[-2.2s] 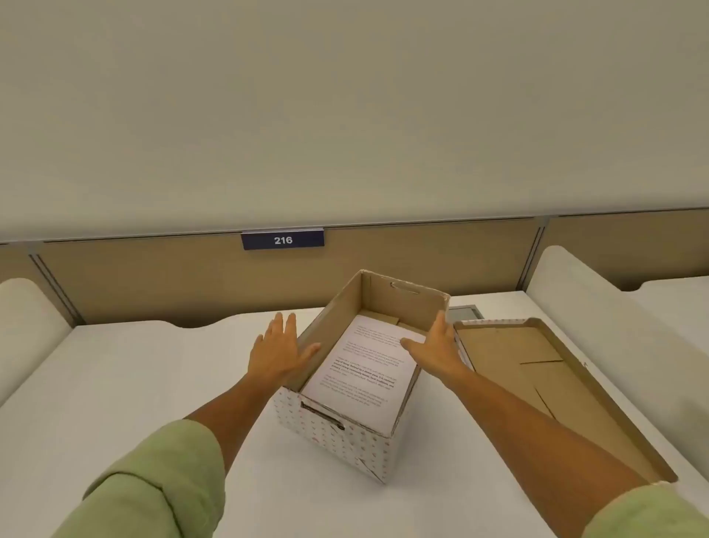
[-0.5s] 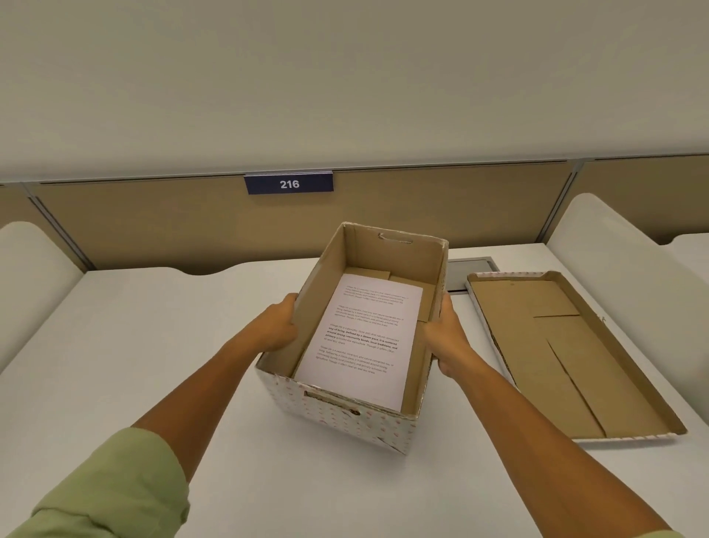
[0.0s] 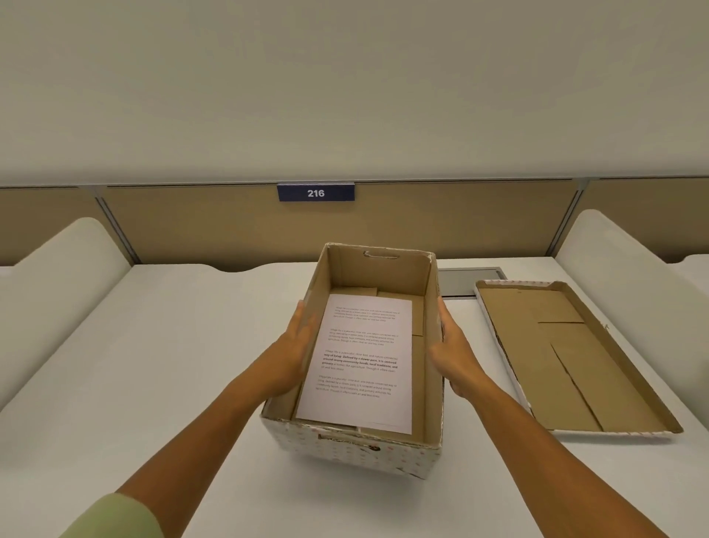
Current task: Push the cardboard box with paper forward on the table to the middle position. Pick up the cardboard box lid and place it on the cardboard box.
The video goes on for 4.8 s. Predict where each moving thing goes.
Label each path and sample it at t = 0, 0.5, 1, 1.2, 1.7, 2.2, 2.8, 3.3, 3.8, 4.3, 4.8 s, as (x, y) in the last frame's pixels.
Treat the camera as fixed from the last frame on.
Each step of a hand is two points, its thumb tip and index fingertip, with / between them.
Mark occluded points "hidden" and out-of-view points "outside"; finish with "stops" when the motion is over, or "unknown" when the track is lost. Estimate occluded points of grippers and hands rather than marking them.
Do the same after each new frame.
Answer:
cardboard box with printed paper: (361, 361) (350, 401) (347, 416) (347, 417) (336, 396) stops
left hand: (327, 346)/(312, 298) (285, 368)/(290, 362) (282, 379)/(286, 379) (282, 379)/(286, 383) (287, 371)/(274, 357) (344, 365)/(328, 343) (502, 369)/(483, 343) (575, 378)/(553, 349) (550, 360)/(538, 339) (518, 360)/(513, 334) (507, 376)/(507, 338)
right hand: (407, 329)/(432, 290) (414, 376)/(429, 332) (408, 388)/(421, 348) (407, 378)/(421, 353) (426, 374)/(428, 363) (472, 367)/(469, 359) (595, 382)/(593, 362) (637, 391)/(645, 356) (609, 366)/(621, 341) (608, 355)/(619, 337) (630, 359)/(614, 354)

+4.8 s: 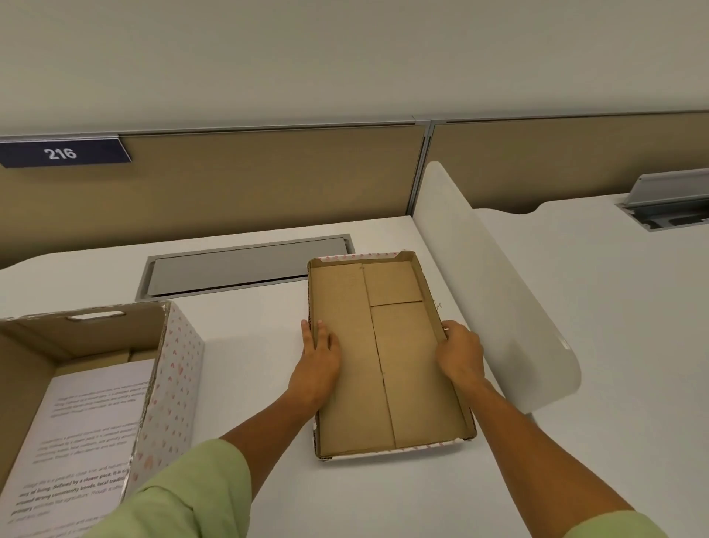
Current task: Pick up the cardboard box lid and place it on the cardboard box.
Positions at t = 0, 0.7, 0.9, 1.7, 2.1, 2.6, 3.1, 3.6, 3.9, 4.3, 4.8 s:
heart-patterned cardboard box lid: (383, 351) (359, 348) (347, 347) (297, 418) (217, 432) (88, 401) (9, 427) outside outside (8, 489) (17, 486)
left hand: (327, 373)/(329, 330) (320, 372)/(327, 334) (369, 346)/(353, 314) (380, 379)/(368, 361) (200, 352)/(205, 351) outside outside outside outside outside outside
right hand: (449, 340)/(438, 334) (448, 340)/(450, 318) (437, 346)/(445, 318) (319, 428)/(366, 383) (152, 483)/(240, 377) (236, 377)/(294, 339) (136, 373)/(190, 343) (42, 432)/(132, 376) (4, 461)/(108, 395) (23, 483)/(121, 416) (24, 486)/(124, 411)

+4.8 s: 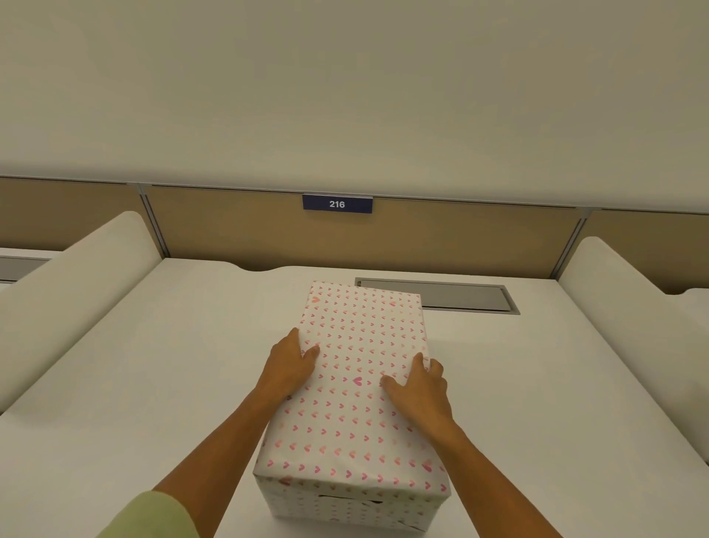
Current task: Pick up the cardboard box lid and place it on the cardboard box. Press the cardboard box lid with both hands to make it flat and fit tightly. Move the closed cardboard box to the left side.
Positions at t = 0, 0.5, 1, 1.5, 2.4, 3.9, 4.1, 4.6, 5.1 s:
cardboard box with printed paper: (349, 508) (349, 508) (349, 508) (349, 508) (338, 499) (360, 505) (352, 497) (308, 469) (200, 410)
heart-patterned cardboard box lid: (358, 379) (358, 382) (357, 382) (358, 385) (358, 383) (351, 379) (342, 370) (298, 340) (228, 309)
left hand: (318, 345)/(295, 328) (315, 348)/(296, 325) (347, 359)/(332, 326) (347, 361)/(331, 327) (306, 353)/(293, 342) (309, 349)/(293, 328) (310, 346)/(280, 318) (265, 327)/(236, 291) (194, 294)/(175, 265)
right hand: (381, 373)/(420, 350) (376, 373)/(415, 347) (362, 370)/(396, 333) (361, 374)/(395, 336) (414, 370)/(423, 370) (385, 370)/(406, 339) (375, 362)/(398, 328) (326, 337)/(361, 291) (251, 305)/(293, 270)

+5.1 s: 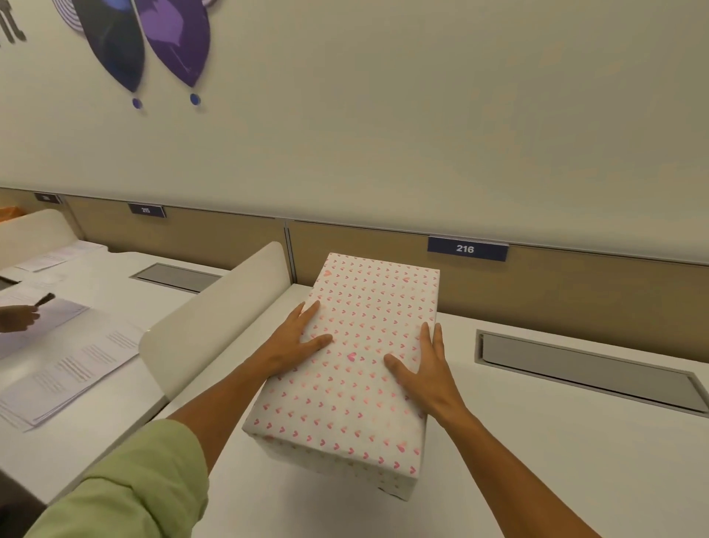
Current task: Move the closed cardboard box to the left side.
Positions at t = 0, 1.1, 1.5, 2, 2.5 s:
cardboard box with printed paper: (336, 468) (260, 373) (260, 369) (257, 365) (255, 365)
heart-patterned cardboard box lid: (358, 354) (286, 306) (287, 307) (280, 303) (280, 303)
left hand: (330, 334)/(315, 302) (269, 293)/(267, 278) (270, 295)/(270, 281) (266, 290)/(266, 278) (265, 291)/(264, 279)
right hand: (383, 355)/(425, 322) (298, 303)/(334, 287) (299, 305)/(333, 291) (291, 301)/(325, 287) (289, 301)/(322, 287)

